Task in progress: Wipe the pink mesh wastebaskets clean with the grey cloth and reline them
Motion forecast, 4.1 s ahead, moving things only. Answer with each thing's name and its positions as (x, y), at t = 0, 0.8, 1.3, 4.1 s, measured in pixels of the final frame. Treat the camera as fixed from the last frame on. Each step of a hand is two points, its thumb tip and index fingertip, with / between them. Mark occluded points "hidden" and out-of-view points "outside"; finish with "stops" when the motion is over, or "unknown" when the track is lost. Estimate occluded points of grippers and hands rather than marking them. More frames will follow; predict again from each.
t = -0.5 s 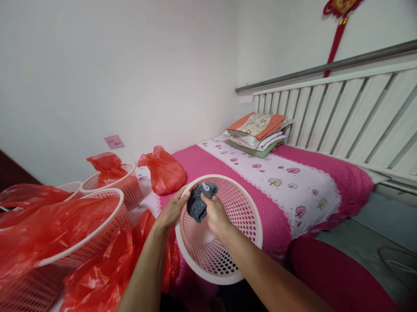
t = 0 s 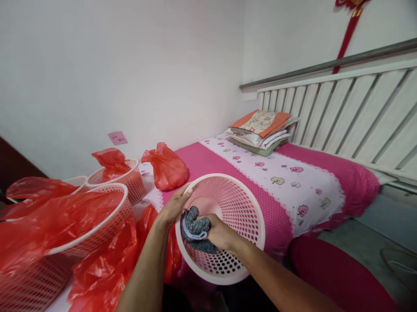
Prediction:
grey speckled cloth: (196, 231) (219, 235) (213, 205) (193, 221)
right hand: (193, 234)/(198, 236) (221, 229)/(215, 225) (213, 216)/(212, 219) (182, 215)/(183, 215)

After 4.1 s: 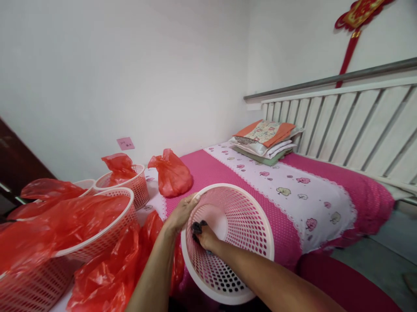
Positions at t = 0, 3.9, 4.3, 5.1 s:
pink mesh wastebasket: (225, 239) hidden (197, 216) (192, 210)
grey speckled cloth: (197, 230) (215, 244) (226, 233) (237, 229)
right hand: (186, 223)/(187, 223) (220, 212)/(209, 223) (234, 205)/(219, 206) (237, 216)/(229, 211)

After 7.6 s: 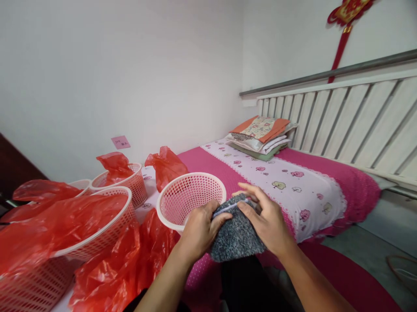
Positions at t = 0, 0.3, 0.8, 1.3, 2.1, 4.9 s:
pink mesh wastebasket: (192, 205) (192, 205) (192, 205) (192, 205) (192, 205) (217, 236)
grey speckled cloth: (237, 231) (232, 233) (233, 229) (231, 223) (230, 228) (194, 226)
left hand: (230, 212)/(219, 221) (222, 205)/(214, 221) (230, 219)/(225, 217) (221, 208)/(217, 211) (223, 209)/(223, 212) (185, 192)/(190, 204)
right hand: (238, 200)/(236, 191) (232, 206)/(228, 208) (232, 208)/(231, 207) (238, 206)/(238, 191) (239, 201)/(240, 195) (190, 208)/(190, 209)

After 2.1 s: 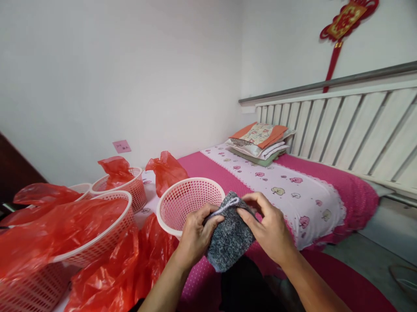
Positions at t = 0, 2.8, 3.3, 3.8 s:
pink mesh wastebasket: (190, 210) (217, 242) stops
grey speckled cloth: (230, 233) (193, 231) stops
left hand: (223, 214)/(223, 218) (186, 197)/(190, 209) stops
right hand: (239, 207)/(239, 201) (190, 213)/(190, 214) (186, 218)/(189, 221) (188, 221)/(189, 220)

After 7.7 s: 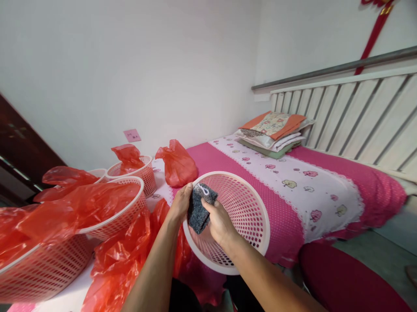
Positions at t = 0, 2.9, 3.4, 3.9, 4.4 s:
grey speckled cloth: (200, 207) (202, 208) (202, 209) (202, 210) (200, 216)
right hand: (199, 198)/(197, 194) (198, 196)/(198, 199) (198, 201)/(200, 200) (196, 205)/(197, 200) (193, 216)/(189, 210)

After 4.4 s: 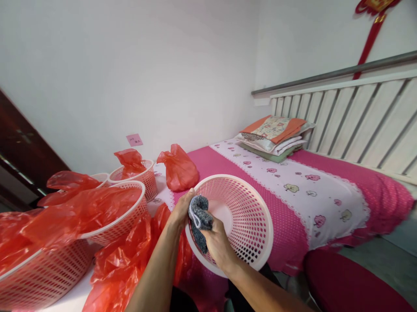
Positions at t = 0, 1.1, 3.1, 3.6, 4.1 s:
pink mesh wastebasket: (229, 224) (226, 227) (236, 231) stops
grey speckled cloth: (200, 221) (227, 235) (207, 214) (207, 216) (207, 218)
left hand: (197, 188)/(202, 198) (198, 194)/(200, 193) (203, 189)/(213, 195) (204, 188)/(212, 196) (206, 187)/(215, 191)
right hand: (194, 222)/(189, 215) (220, 228)/(216, 224) (204, 209)/(206, 208) unknown

